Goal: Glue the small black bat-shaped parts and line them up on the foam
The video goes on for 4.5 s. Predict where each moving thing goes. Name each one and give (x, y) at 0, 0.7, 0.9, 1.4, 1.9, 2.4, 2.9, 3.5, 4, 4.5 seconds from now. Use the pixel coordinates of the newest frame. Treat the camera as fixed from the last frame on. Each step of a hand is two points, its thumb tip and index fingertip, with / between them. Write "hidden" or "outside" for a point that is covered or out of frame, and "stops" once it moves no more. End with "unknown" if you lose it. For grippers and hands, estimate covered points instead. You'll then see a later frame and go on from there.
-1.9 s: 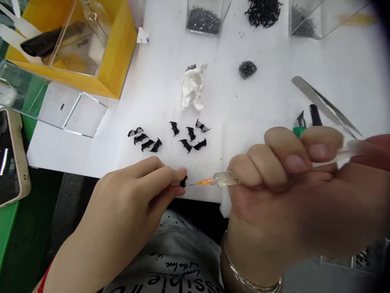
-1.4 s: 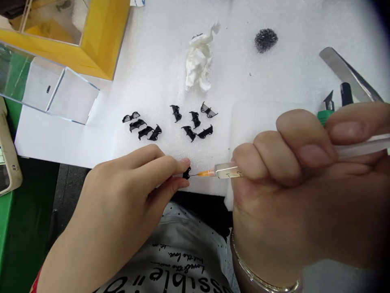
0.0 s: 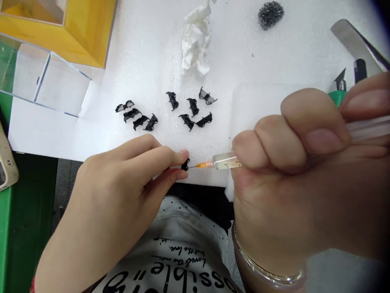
glue syringe with orange needle: (286, 148) (325, 149) (325, 151) (316, 144) (314, 148) (327, 138) (330, 148) (337, 142) (333, 141) (326, 142)
small black bat-shaped part: (185, 164) (191, 154) (200, 139) (195, 133) stops
small black bat-shaped part: (125, 106) (125, 106) (125, 106) (129, 104) (155, 131) (181, 157) (189, 154) (191, 165) stops
left hand: (172, 170)/(181, 168) (180, 155)/(188, 149) (190, 144)/(199, 132) (119, 106)/(130, 105) (156, 152)/(164, 147) (178, 162)/(190, 153) (184, 171)/(193, 150) (184, 172)/(190, 162) (184, 166)/(194, 165) (187, 166)/(194, 165)

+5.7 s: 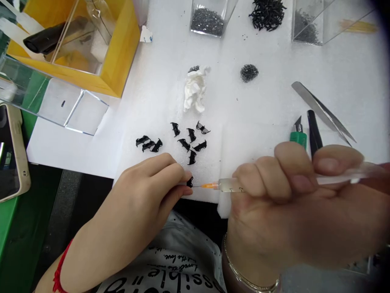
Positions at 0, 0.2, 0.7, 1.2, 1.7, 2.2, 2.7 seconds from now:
glue syringe with orange needle: (287, 178) (288, 179) (284, 179) (285, 180) (280, 171) (282, 176) (284, 175)
small black bat-shaped part: (190, 182) (190, 182) (190, 182) (190, 183) (189, 184) (180, 155) (180, 155)
left hand: (182, 183)/(185, 186) (183, 183)/(187, 184) (184, 183)/(186, 188) (182, 183)/(184, 189) (183, 184)/(186, 184) (172, 157)/(173, 139) (158, 168)/(166, 171)

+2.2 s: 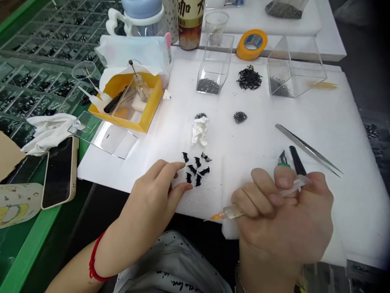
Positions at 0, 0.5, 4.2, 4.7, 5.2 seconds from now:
glue syringe with orange needle: (265, 199) (268, 198) hidden hidden (254, 200)
left hand: (182, 179)/(183, 165) (173, 187)/(178, 190) (187, 204)/(186, 210) (185, 205)/(187, 210) (185, 209)/(191, 208)
right hand: (318, 167)/(289, 190) (320, 169)/(296, 195) unknown

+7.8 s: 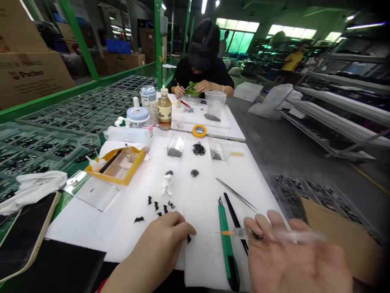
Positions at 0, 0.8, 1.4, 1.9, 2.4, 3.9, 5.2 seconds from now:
glue syringe with orange needle: (274, 235) (235, 229) (230, 228) (228, 227) hidden (228, 229) hidden
small black bat-shaped part: (189, 238) (189, 240) (189, 242) (189, 242) (188, 241) (188, 243) (141, 200)
left hand: (178, 233)/(197, 239) (188, 243)/(192, 230) (186, 244)/(191, 243) (184, 244)/(189, 244) (184, 242)/(188, 244) (185, 244)/(188, 246) (136, 202)/(137, 200)
right hand: (327, 236)/(299, 230) (274, 219)/(245, 212) (264, 216)/(239, 209) (263, 215)/(236, 206) unknown

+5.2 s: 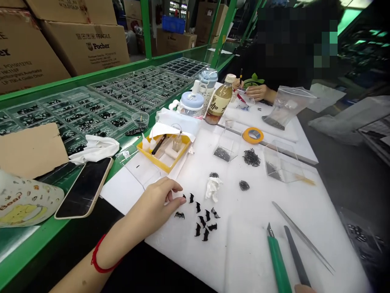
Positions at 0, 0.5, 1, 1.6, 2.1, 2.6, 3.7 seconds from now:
small black bat-shaped part: (180, 215) (184, 225) (250, 283) (249, 279) stops
left hand: (182, 198)/(181, 195) (183, 228)/(185, 225) (235, 269)/(266, 275) (242, 279)/(250, 281) (243, 279)/(251, 279) (244, 280)/(251, 281) (241, 273)/(249, 283)

